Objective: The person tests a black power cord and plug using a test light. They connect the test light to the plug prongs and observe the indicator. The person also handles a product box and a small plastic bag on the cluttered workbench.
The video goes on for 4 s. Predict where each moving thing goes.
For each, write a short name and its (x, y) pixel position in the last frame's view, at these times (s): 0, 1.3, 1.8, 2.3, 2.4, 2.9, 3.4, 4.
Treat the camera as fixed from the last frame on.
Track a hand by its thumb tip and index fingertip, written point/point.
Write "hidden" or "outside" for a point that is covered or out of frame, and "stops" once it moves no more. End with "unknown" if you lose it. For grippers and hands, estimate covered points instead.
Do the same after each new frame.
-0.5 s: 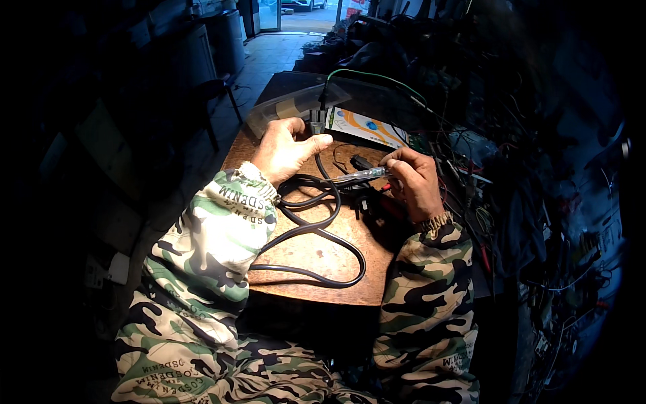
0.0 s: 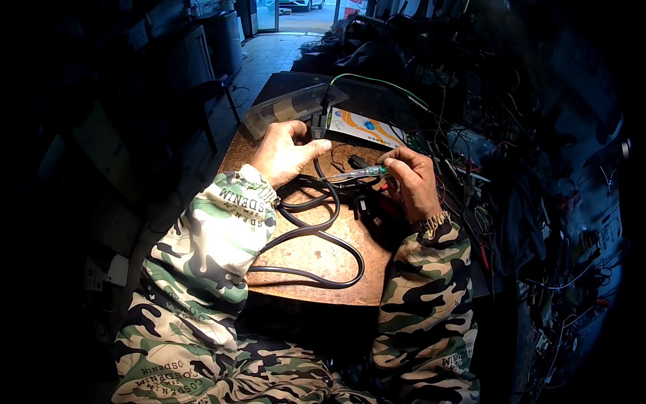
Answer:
clear test light screwdriver: (363, 173) (363, 174) (360, 173) (361, 173) (373, 174) (430, 163) (420, 162) (398, 191)
right hand: (389, 159)/(381, 167) (388, 161)/(381, 168) (387, 159)/(380, 167) (390, 160)/(383, 167) (401, 159)/(394, 167) (450, 161)/(443, 165) (443, 160)/(438, 164) (421, 175)/(419, 181)

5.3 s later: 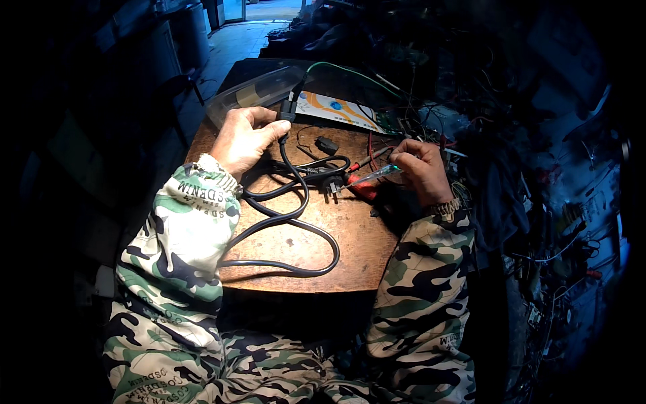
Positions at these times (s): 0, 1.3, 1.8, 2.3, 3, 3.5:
clear test light screwdriver: (378, 174) (376, 191) (376, 192) (385, 181) (332, 152) (331, 155)
right hand: (396, 156)/(392, 161) (402, 178)/(399, 186) (399, 178)/(396, 186) (413, 170)/(409, 175) (355, 135)/(353, 142) (354, 139)/(352, 145)

